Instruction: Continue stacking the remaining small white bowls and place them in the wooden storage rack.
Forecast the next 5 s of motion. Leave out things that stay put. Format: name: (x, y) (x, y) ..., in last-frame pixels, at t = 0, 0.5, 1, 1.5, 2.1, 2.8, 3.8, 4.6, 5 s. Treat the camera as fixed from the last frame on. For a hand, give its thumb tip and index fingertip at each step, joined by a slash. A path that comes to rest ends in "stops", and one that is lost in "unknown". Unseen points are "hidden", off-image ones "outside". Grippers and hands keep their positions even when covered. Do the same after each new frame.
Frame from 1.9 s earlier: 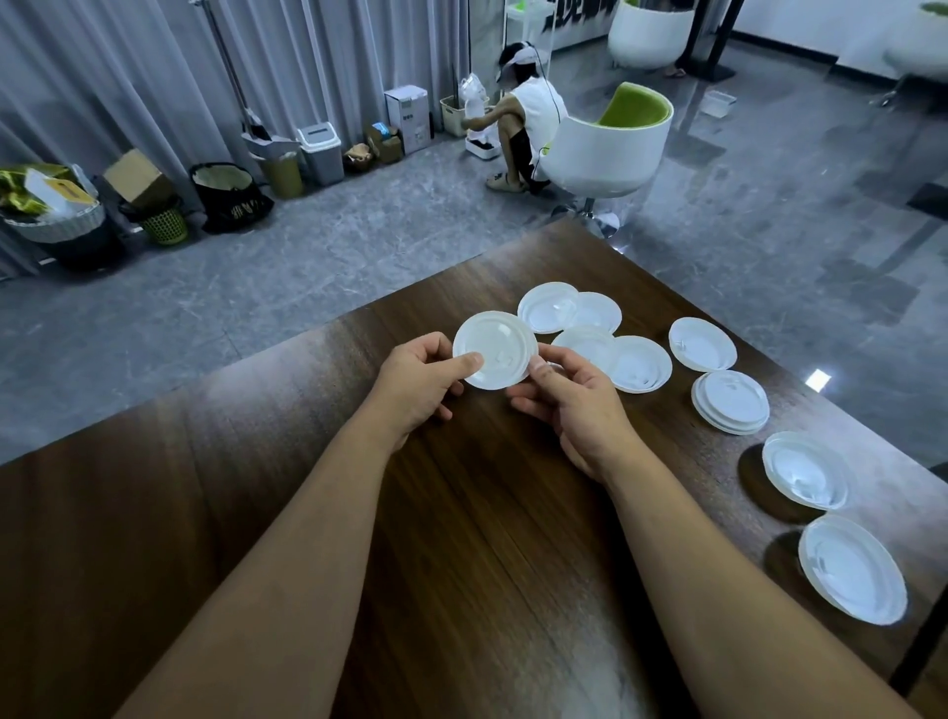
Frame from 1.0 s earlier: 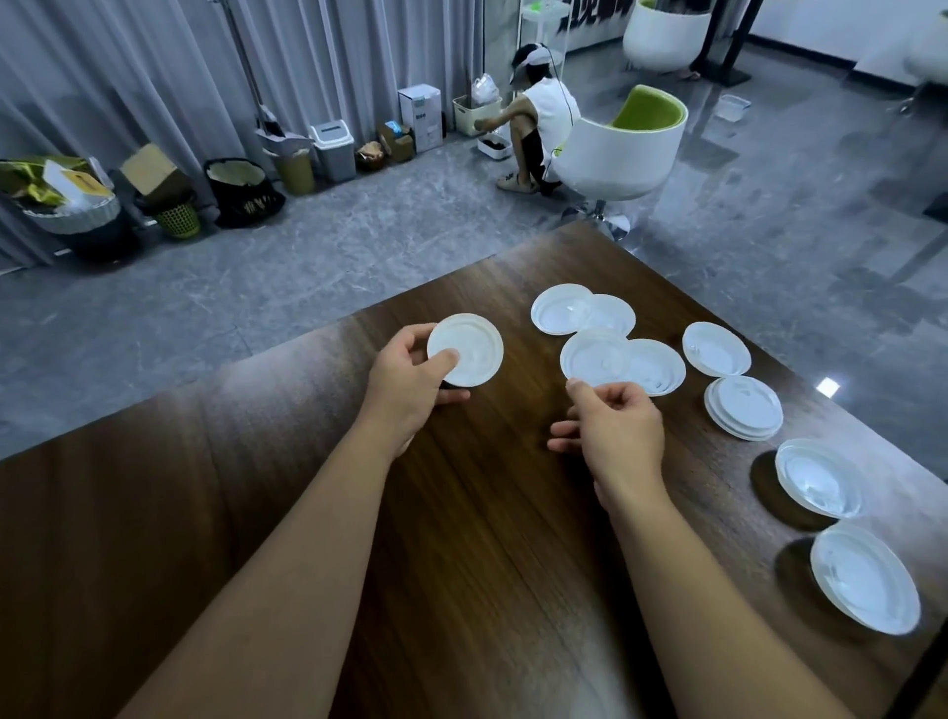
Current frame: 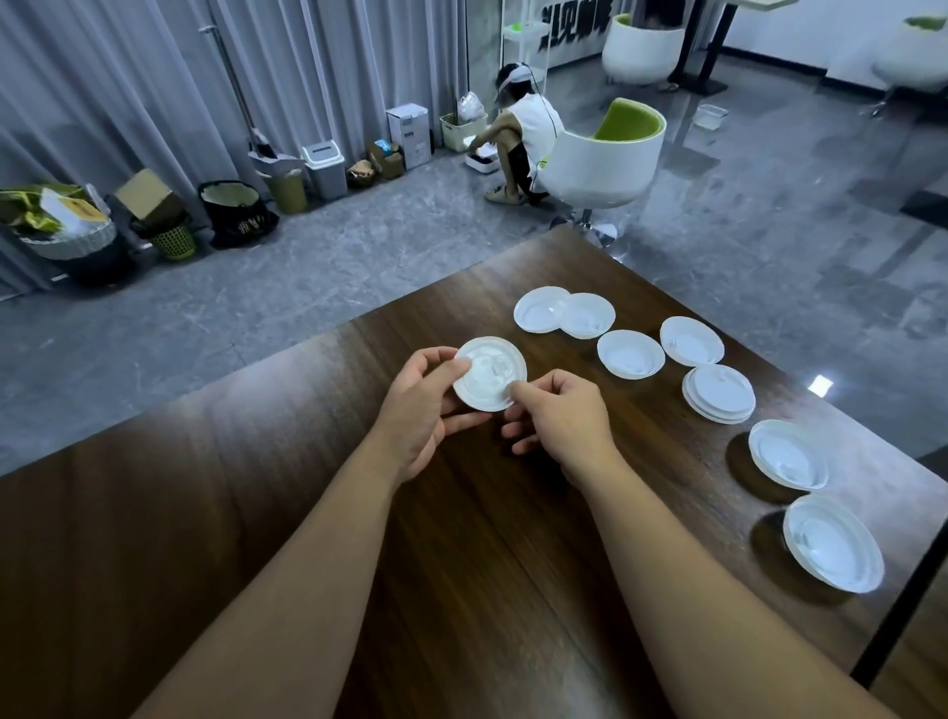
small white bowl stack: (487, 377) (478, 374) (464, 367) (446, 357) (445, 355) (464, 368) (413, 398) (462, 399) (489, 396)
small white bowl: (489, 372) (478, 372) (464, 365) (446, 355) hidden hidden hidden hidden hidden
small white bowl: (542, 310) (542, 310) (542, 310) (521, 369) (474, 359) (464, 365) (413, 397) hidden hidden
small white bowl: (587, 314) (587, 314) (587, 314) (587, 314) (587, 314) (587, 314) (511, 386) (478, 386) (490, 392)
left hand: (465, 360)/(459, 355) (467, 374)/(454, 353) (459, 368)/(442, 350) (433, 366)/(422, 345) (422, 361)/(429, 342) (461, 368)/(445, 347) (400, 396)/(385, 382) (428, 384)/(443, 371) (474, 391)/(467, 373)
right hand: (508, 390)/(516, 396) (500, 360)/(503, 358) (543, 344)/(541, 331) (560, 369)/(565, 373) (503, 352)/(509, 365) (484, 352)/(489, 349) (529, 356)/(541, 345) (506, 373)/(514, 382) (513, 387)/(528, 387)

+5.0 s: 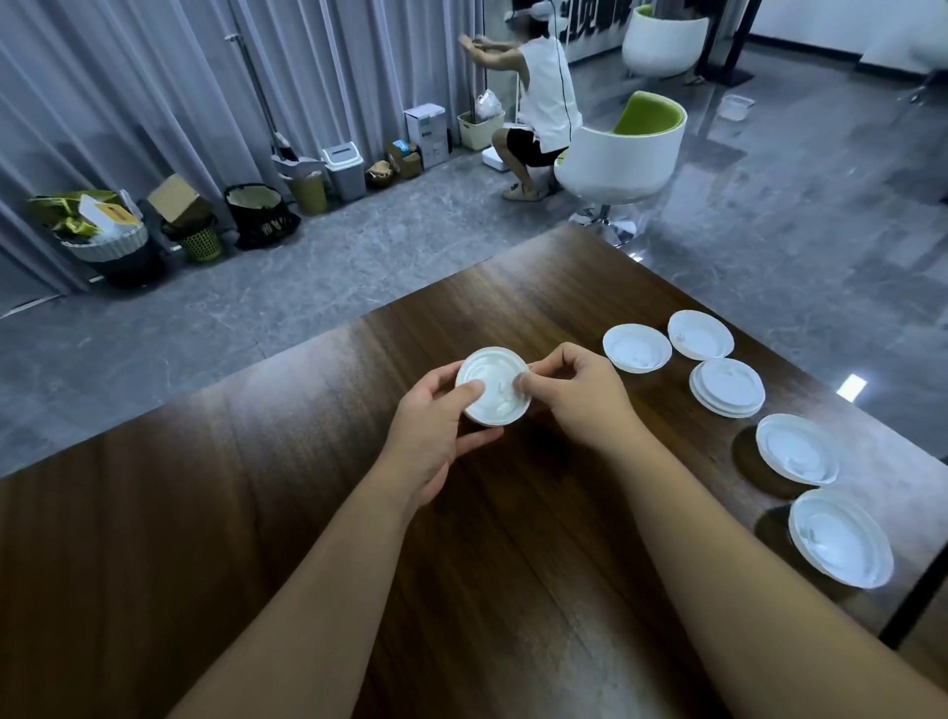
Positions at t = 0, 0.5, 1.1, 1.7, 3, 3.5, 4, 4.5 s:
small white bowl stack: (493, 388) (511, 400) (497, 399) (467, 402) (567, 404) (569, 408) (512, 398) (491, 396)
small white bowl: (493, 384) (511, 399) (497, 398) (467, 402) hidden hidden hidden hidden
small white bowl: (637, 347) (637, 347) (637, 347) (560, 387) (568, 400) (570, 405) (512, 395) (492, 393)
small white bowl: (701, 335) (701, 335) (701, 335) (701, 335) (701, 335) (701, 335) (636, 340) (592, 407)
left hand: (478, 383)/(473, 366) (502, 412)/(497, 375) (494, 396)/(482, 374) (454, 391)/(452, 370) (573, 408)/(565, 380) (569, 402)/(563, 377) (511, 388)/(504, 366) (490, 385)/(480, 364)
right hand: (517, 379)/(532, 380) (529, 376)/(530, 381) (618, 377)/(626, 354) (581, 387)/(586, 381) (593, 379)/(607, 379) (662, 336)/(668, 352) (665, 369)/(638, 361) (622, 400)/(631, 386)

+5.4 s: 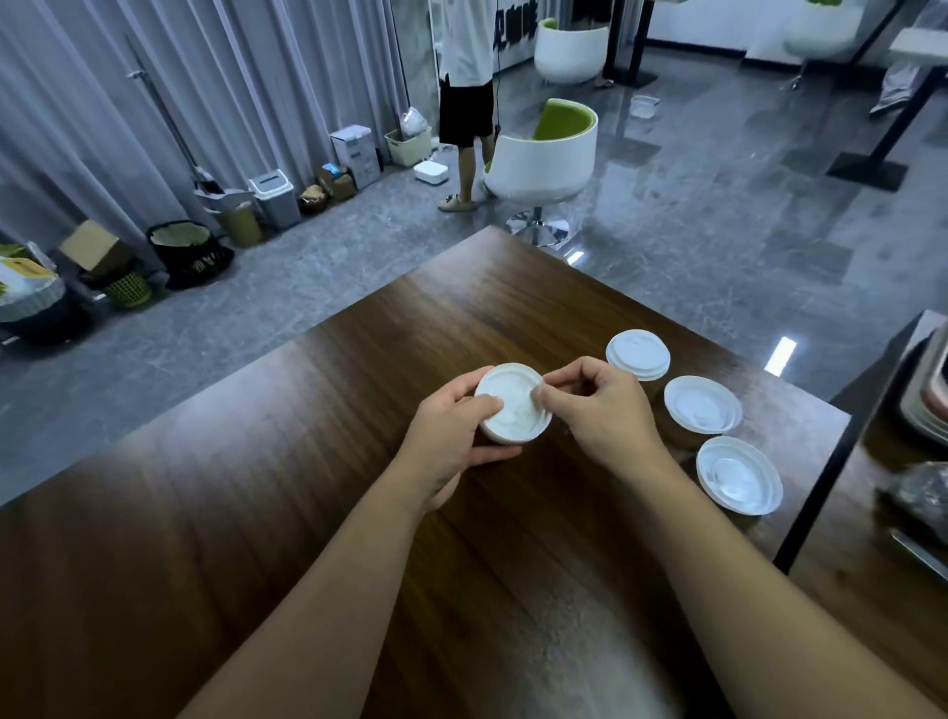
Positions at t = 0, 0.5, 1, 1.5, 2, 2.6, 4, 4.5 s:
small white bowl stack: (512, 405) (531, 413) (500, 407) (472, 406) (466, 406) (470, 407) (360, 483) (32, 655)
small white bowl: (512, 400) (531, 408) (499, 404) (472, 403) (466, 404) hidden hidden hidden
small white bowl: (638, 354) (638, 354) (616, 358) (568, 386) (526, 395) (511, 400) (350, 488) outside
left hand: (500, 397)/(501, 372) (522, 408)/(513, 385) (492, 408)/(489, 377) (466, 404)/(462, 375) (459, 405)/(451, 376) (462, 403)/(464, 381) (340, 473)/(340, 447) outside
right hand: (535, 387)/(542, 385) (547, 380)/(553, 395) (605, 380)/(620, 347) (535, 409)/(564, 354) (518, 427)/(539, 366) (516, 435)/(541, 379) (392, 459)/(374, 439) (69, 597)/(95, 578)

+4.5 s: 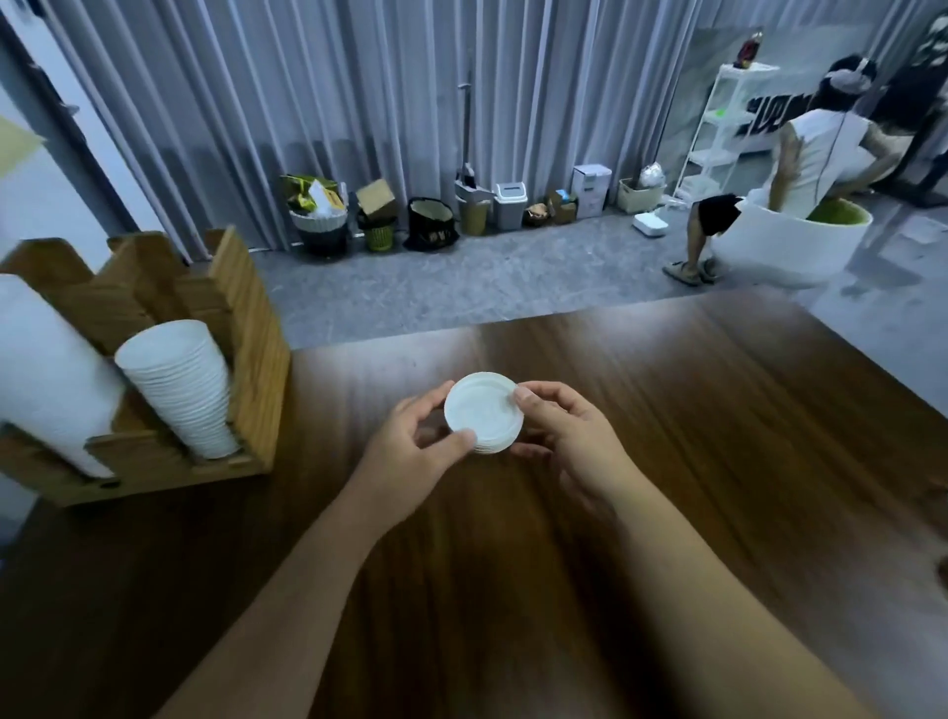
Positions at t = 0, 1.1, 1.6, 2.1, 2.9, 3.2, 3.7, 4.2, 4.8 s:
small white bowl stack: (483, 414) (138, 322) (147, 331) (146, 332) hidden hidden hidden hidden hidden
small white bowl: (483, 411) (122, 311) (137, 323) stops
small white bowl: outside outside outside outside outside outside outside outside (931, 539)
left hand: (471, 427)/(455, 383) (109, 338)/(69, 303) (123, 349)/(90, 323) (121, 348)/(86, 323) (302, 380)/(307, 355) (486, 396)/(491, 376) (751, 460)/(749, 446) (893, 492)/(888, 483) (933, 523)/(919, 503)
right hand: (518, 391)/(512, 392) (190, 297)/(182, 306) (188, 303)/(187, 325) (191, 306)/(189, 326) (404, 368)/(402, 380) (564, 413)/(562, 415) (861, 499)/(858, 497) outside outside

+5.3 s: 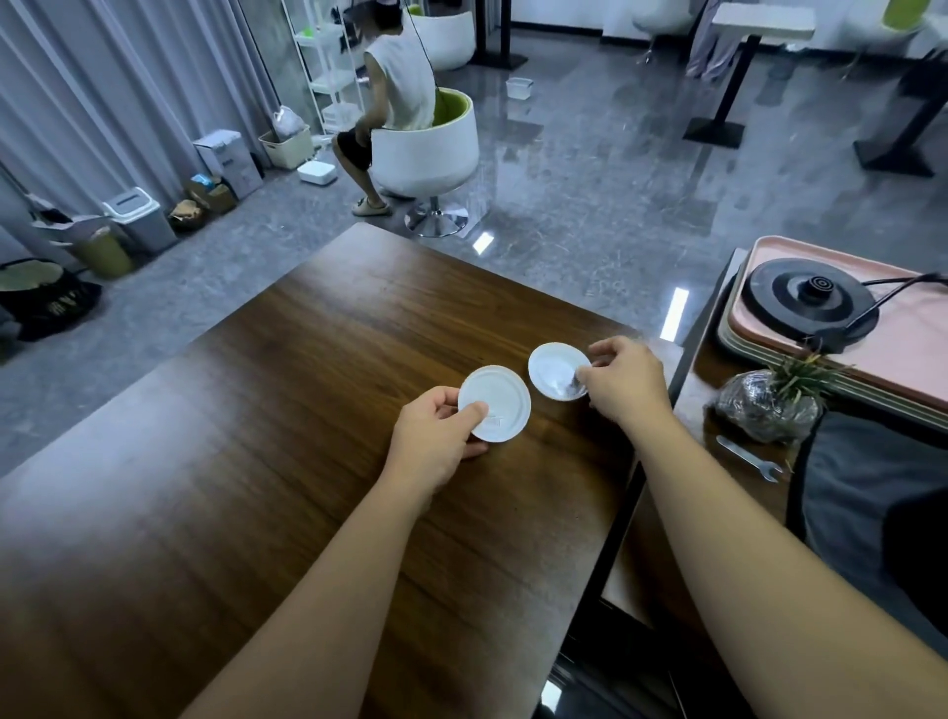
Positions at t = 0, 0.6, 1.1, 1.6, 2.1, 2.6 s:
small white bowl: (493, 403) (457, 400) (294, 453) outside hidden hidden
small white bowl: (560, 371) (458, 398) (282, 457) outside hidden hidden
left hand: (483, 402)/(477, 398) (448, 403)/(421, 381) (263, 466)/(239, 449) outside unknown
right hand: (576, 372)/(584, 351) (492, 382)/(482, 380) (322, 431)/(315, 430) outside unknown

